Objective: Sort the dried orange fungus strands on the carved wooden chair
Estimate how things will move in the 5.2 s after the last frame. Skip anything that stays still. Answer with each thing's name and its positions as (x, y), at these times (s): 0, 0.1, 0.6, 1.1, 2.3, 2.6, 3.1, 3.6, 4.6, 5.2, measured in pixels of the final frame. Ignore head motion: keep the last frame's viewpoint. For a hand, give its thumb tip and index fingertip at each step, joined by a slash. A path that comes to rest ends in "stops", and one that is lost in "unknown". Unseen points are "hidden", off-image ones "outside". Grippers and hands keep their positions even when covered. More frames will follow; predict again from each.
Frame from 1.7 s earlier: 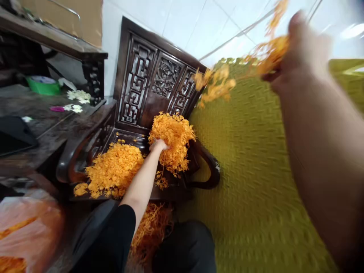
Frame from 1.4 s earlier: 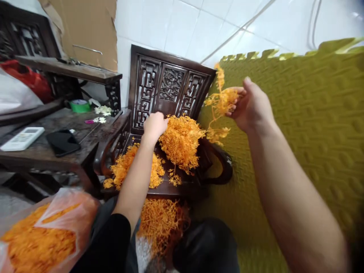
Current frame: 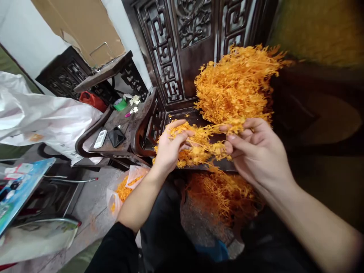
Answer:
branching orange fungus sprig: (209, 138) (210, 135) (215, 146) (215, 141) (212, 163) (213, 164) (204, 172) (201, 184) (190, 174) (207, 167)
left hand: (189, 131)/(183, 122) (190, 129)/(184, 120) (223, 160)/(214, 137) (216, 148)/(213, 134) (237, 167)/(203, 170) (235, 163)/(207, 169) (225, 176)/(194, 172) (222, 172)/(198, 174) (203, 149)/(189, 153) (210, 147)/(196, 149)
right hand: (223, 137)/(241, 129) (226, 136)/(245, 125) (216, 133)/(225, 119) (212, 139)/(225, 129) (214, 151)/(218, 146) (214, 146)/(213, 148) (216, 149)/(206, 148) (281, 110)/(279, 122) (259, 126)/(274, 135) (215, 148)/(220, 156)

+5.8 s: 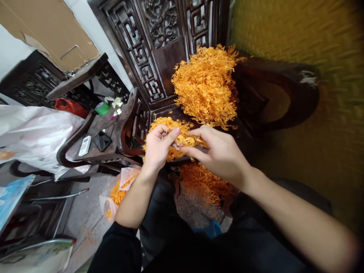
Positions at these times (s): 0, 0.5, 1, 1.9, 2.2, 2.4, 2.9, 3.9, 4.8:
branching orange fungus sprig: (182, 143) (181, 141) (186, 155) (190, 151) (195, 155) (193, 156) (184, 151) (190, 153) (178, 150)
left hand: (183, 128)/(172, 136) (182, 123)/(172, 132) (166, 117)/(160, 129) (184, 143)/(189, 120) (185, 161)/(193, 125) (190, 150)/(189, 142) (191, 144)/(184, 140) (194, 140)/(182, 139) (178, 136)/(175, 131)
right hand: (183, 147)/(182, 139) (196, 137)/(186, 129) unknown

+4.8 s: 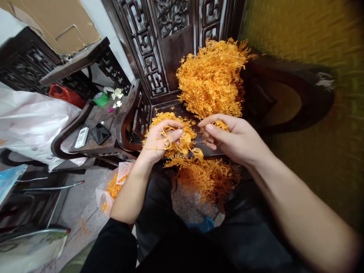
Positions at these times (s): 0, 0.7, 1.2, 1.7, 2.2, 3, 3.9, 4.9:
branching orange fungus sprig: (183, 148) (186, 146) (181, 149) (185, 146) (180, 140) (206, 138) (200, 149) (147, 154)
left hand: (185, 133)/(181, 128) (198, 141)/(191, 133) (184, 134)/(179, 127) (194, 143)/(183, 128) (182, 130)/(168, 124) (170, 185)/(191, 136) (203, 139)/(196, 145) (115, 119)/(119, 125)
right hand: (200, 130)/(197, 128) (189, 132)/(196, 136) (201, 129)/(197, 125) (190, 137)/(188, 125) (203, 126)/(199, 127) (230, 117)/(230, 123) (210, 134)/(203, 134) (198, 119)/(200, 121)

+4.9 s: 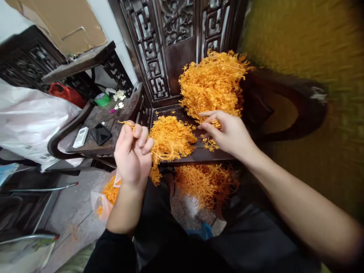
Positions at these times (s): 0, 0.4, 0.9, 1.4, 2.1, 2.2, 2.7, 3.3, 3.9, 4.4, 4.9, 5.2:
branching orange fungus sprig: (155, 155) (140, 158) (136, 160) (188, 138) (215, 146) (213, 144) (189, 144) (216, 142) (210, 136) (199, 156) (198, 149) (196, 150)
left hand: (124, 119)/(128, 125) (110, 127)/(112, 136) (113, 126)/(117, 134) (178, 122)/(177, 113) (225, 161)/(223, 154) (215, 147)/(215, 143) (187, 124)/(194, 127) (203, 153)/(208, 135) (212, 140)/(200, 145) (207, 152)/(192, 161) (197, 145)/(188, 154) (195, 145)/(187, 154)
right hand: (203, 123)/(204, 125) (158, 134)/(160, 123) (168, 124)/(164, 104) (195, 131)/(193, 135) (230, 124)/(229, 116) (227, 129)/(234, 106) (188, 160)/(184, 140) (226, 135)/(219, 140) (211, 140)/(210, 124) (261, 97)/(267, 100) (230, 134)/(228, 126) (218, 113)/(212, 131)

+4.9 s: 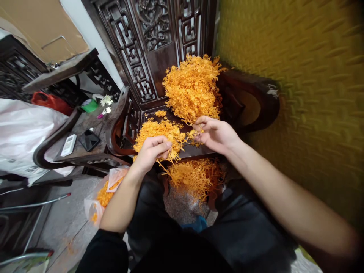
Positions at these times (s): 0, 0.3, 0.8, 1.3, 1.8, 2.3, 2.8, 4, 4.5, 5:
branching orange fungus sprig: (177, 146) (176, 147) (177, 150) (166, 166) (169, 153) (169, 171) (162, 181) (176, 149) (178, 159) (183, 160)
left hand: (175, 142)/(169, 151) (173, 142)/(168, 151) (180, 150)/(171, 159) (170, 152)/(163, 159) (169, 151)/(161, 159) (174, 168)/(160, 172) (173, 168)/(161, 175) (187, 146)/(171, 150) (191, 160)/(179, 160) (190, 153)/(178, 150)
right hand: (204, 130)/(201, 124) (192, 113)/(190, 129) (183, 122)/(193, 127) (194, 127)/(200, 123) (176, 117)/(185, 128) (179, 136)/(170, 131) (173, 161)/(175, 160) (185, 138)/(188, 142) (186, 145)/(176, 142) (206, 119)/(207, 129)

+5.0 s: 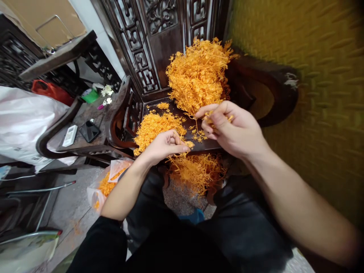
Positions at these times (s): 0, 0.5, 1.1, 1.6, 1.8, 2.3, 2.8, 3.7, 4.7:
branching orange fungus sprig: (183, 155) (181, 146) (178, 154) (187, 149) (195, 149) (203, 162) (190, 162) (172, 156) (182, 133)
left hand: (191, 148)/(178, 144) (189, 142)/(183, 133) (179, 133)/(173, 135) (181, 130)/(174, 134) (187, 142)/(183, 145) (209, 160)/(202, 163) (195, 146)/(188, 156) (178, 133)/(172, 134) (180, 127)/(173, 123)
right hand: (210, 111)/(210, 123) (186, 141)/(189, 145) (209, 123)/(215, 129) (197, 151)/(197, 151) (213, 151)/(217, 154) (212, 154)/(215, 157) (270, 80)/(266, 97) (245, 85)/(247, 99) (176, 141)/(181, 129)

